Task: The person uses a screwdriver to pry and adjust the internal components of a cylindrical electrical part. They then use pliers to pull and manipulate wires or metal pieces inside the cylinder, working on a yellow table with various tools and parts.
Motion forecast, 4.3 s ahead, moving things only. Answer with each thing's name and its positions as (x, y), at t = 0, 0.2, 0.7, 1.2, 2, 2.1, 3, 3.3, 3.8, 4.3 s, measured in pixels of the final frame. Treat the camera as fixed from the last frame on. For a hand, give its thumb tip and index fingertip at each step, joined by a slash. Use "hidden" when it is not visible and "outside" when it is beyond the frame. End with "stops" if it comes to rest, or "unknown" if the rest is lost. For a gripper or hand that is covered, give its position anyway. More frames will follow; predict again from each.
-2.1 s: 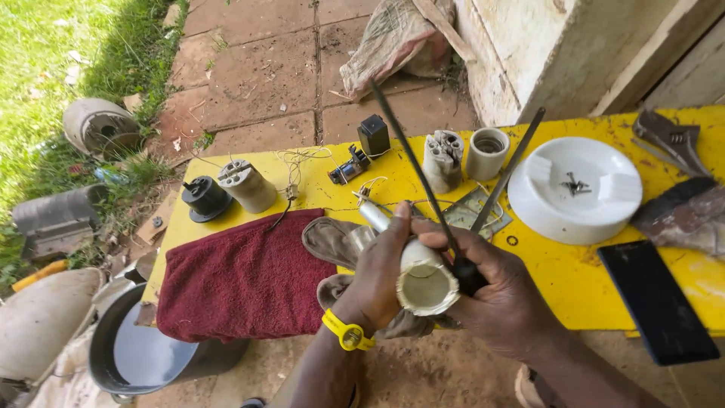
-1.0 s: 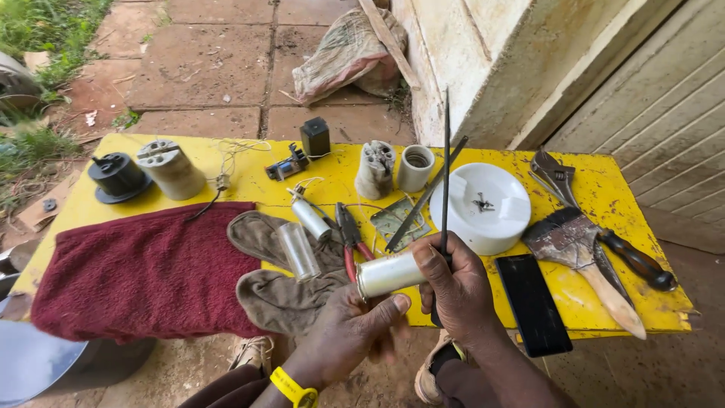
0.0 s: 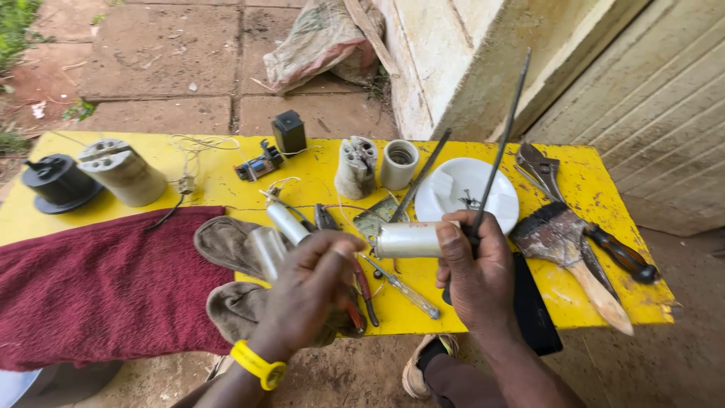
hollow silver-white cylindrical casing with jagged rim: (415, 240) (422, 236) (433, 250) (427, 285) (434, 263) (434, 262) (432, 265) (438, 256) (467, 263) (438, 262)
long screwdriver with dark grey handle: (489, 187) (482, 195) (475, 206) (454, 220) (481, 201) (482, 199) (477, 203) (479, 200) (462, 202) (445, 216)
left hand: (349, 247)/(363, 252) (388, 271)/(376, 257) (420, 315)/(397, 320) (432, 366)/(414, 354) (436, 376)/(428, 354) (436, 372)/(421, 352) (436, 358)/(406, 351) (429, 347)/(401, 343) (431, 340)/(422, 321) (425, 319)/(436, 280)
right hand: (446, 233)/(445, 226) (461, 222)/(446, 229) (470, 222)/(438, 235) (451, 248)/(430, 257) (470, 228)/(443, 236) (470, 228)/(443, 234) (464, 234)/(441, 241) (474, 225)/(442, 234) (480, 213)/(435, 237) (455, 219)/(423, 250)

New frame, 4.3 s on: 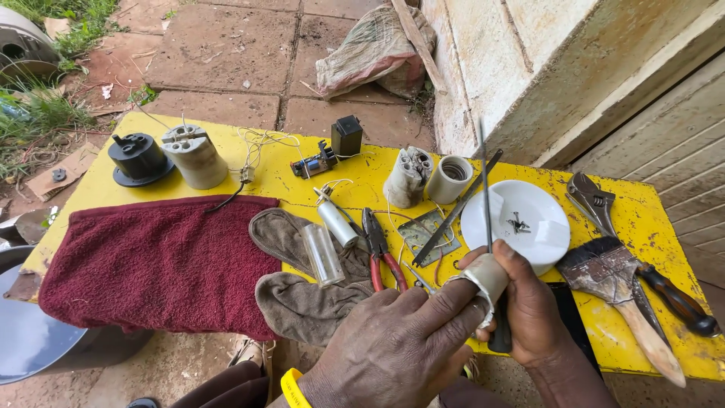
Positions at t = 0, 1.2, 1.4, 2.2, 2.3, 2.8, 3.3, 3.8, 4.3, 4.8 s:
hollow silver-white cylindrical casing with jagged rim: (481, 283) (468, 300) (467, 304) (461, 289) (471, 280) (369, 264) (290, 222) (270, 226) (278, 238) (294, 245)
long screwdriver with dark grey handle: (489, 238) (474, 253) (472, 259) (484, 250) (495, 248) (466, 237) (414, 269) (394, 298) (387, 301) (401, 308)
left hand: (467, 338)/(483, 300) (445, 353)/(448, 326) (448, 350)/(441, 335) (449, 354)/(443, 317) (442, 341)/(416, 265) (376, 278)/(383, 238) (302, 230)/(307, 205) (292, 228)/(290, 205) (298, 246)/(302, 221) (312, 253)/(317, 229)
right hand: (500, 242)/(463, 269) (484, 264)/(463, 298) (482, 266)/(459, 294) (494, 256)/(466, 273) (512, 248)/(474, 265) (459, 277)/(453, 233) (455, 324)/(439, 282) (442, 356)/(430, 321) (410, 352)/(410, 332) (398, 377)/(412, 319)

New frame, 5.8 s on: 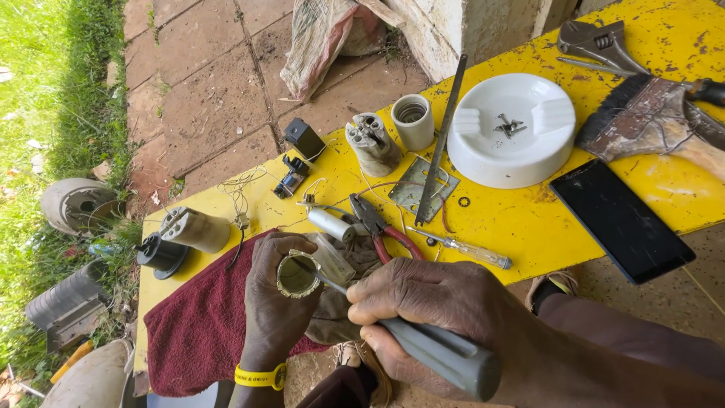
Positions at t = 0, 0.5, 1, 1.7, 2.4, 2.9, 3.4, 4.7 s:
hollow silver-white cylindrical casing with jagged rim: (299, 274) (306, 282) (301, 275) (312, 278) (305, 265) (412, 309) (520, 201) (501, 281)
long screwdriver with dark grey handle: (368, 308) (377, 290) (392, 278) (385, 295) (436, 293) (430, 258) (315, 264) (306, 250)
left hand: (321, 270)/(312, 252) (327, 271)/(321, 258) (321, 269)/(314, 252) (329, 267)/(323, 254) (336, 266)/(323, 238) (428, 300)/(422, 284) (318, 289)/(352, 252) (322, 262)/(336, 262)
right hand: (365, 333)/(352, 315) (376, 312)/(365, 295) (395, 291)/(384, 284) (379, 324)/(371, 304) (399, 240)/(416, 265) (435, 209)/(422, 204) (549, 241)/(573, 179) (487, 291)/(497, 244)

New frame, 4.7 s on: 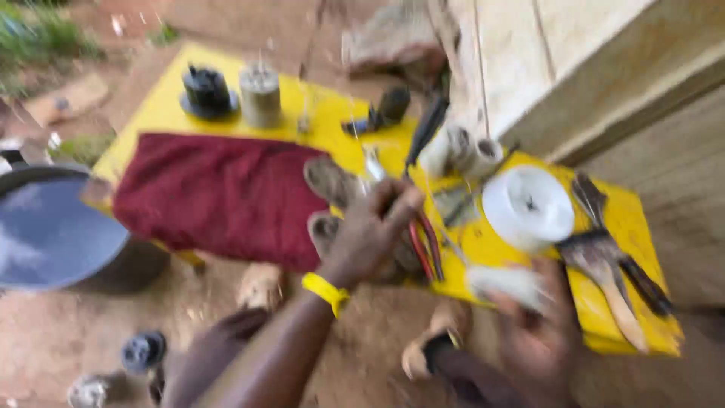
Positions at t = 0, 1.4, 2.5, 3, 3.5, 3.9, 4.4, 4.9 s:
hollow silver-white cylindrical casing with jagged rim: (510, 287) (521, 270) (502, 273) (482, 276) (480, 276) (472, 276) (473, 277) (471, 286)
long screwdriver with dark grey handle: (404, 181) (423, 196) (474, 228) (481, 235) stops
left hand: (416, 197)/(415, 205) (436, 225)/(435, 230) (478, 300)/(489, 237) (478, 302)/(484, 256) (486, 292)/(484, 255) (478, 295)/(488, 253) (490, 301)/(493, 252) (495, 312)/(496, 247)
right hand: (495, 289)/(522, 263) (545, 257)/(501, 243) (500, 261)/(479, 268) (473, 279)/(474, 256) (475, 274)/(477, 244) (493, 263)/(481, 252) (503, 264)/(478, 254) (504, 264)/(473, 254)

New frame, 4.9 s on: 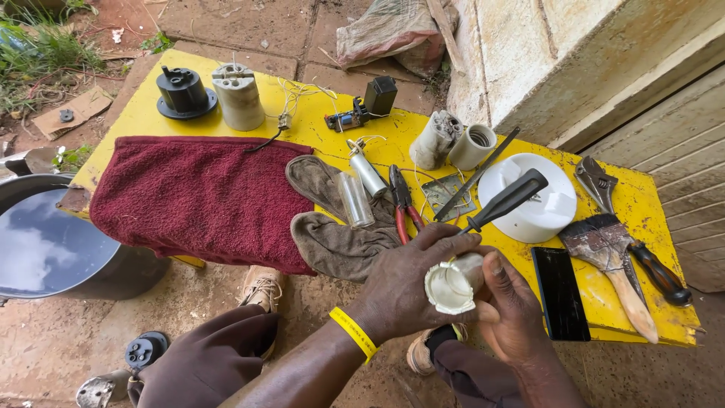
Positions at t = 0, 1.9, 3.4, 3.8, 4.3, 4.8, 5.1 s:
hollow silver-white cylindrical casing with jagged rim: (457, 282) (426, 283) (439, 321) (429, 300) (418, 303) (422, 307) (426, 304)
long screwdriver with dark grey handle: (464, 231) (566, 325) (671, 331) (684, 344) (642, 327) (655, 315) (673, 303)
left hand: (479, 311)/(480, 240) (459, 274)/(444, 261) (467, 307)/(461, 301) (473, 285)/(448, 272) (454, 278)/(442, 276) (457, 285)/(444, 283) (465, 294)/(444, 285)
right hand: (492, 259)/(462, 248) outside outside outside outside outside outside

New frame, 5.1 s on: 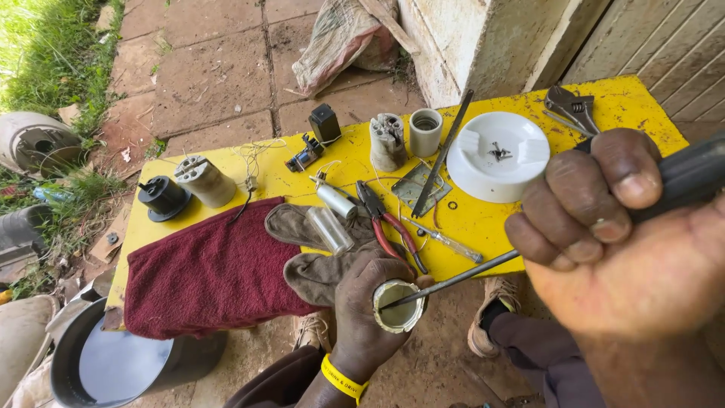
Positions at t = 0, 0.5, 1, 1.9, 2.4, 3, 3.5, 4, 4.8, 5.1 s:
hollow silver-white cylindrical casing with jagged rim: (398, 305) (325, 246) (317, 246) (311, 257) (321, 259) (327, 265) (338, 267) (345, 269) (367, 261) (393, 274)
long screwdriver with dark grey handle: (523, 250) (425, 285) (380, 290) (492, 270) (499, 291) (516, 275) (482, 310) (451, 329) (436, 253) (431, 244)
left hand: (433, 282)/(408, 281) (370, 233)/(357, 259) (357, 231)/(353, 245) (334, 242)/(316, 233) (339, 243)/(326, 234) (348, 249)/(334, 236) (358, 254)/(345, 239) (369, 260)/(352, 245) (390, 295)/(400, 245) (406, 306)/(426, 246)
right hand: (697, 174)/(637, 206) (396, 297)/(407, 302) (356, 309)/(354, 290) (538, 242)/(565, 269) (582, 301)/(534, 257) (626, 239)/(582, 250) (512, 332)/(512, 293) (434, 315)/(442, 340) (456, 207)/(422, 234) (431, 217)/(414, 242)

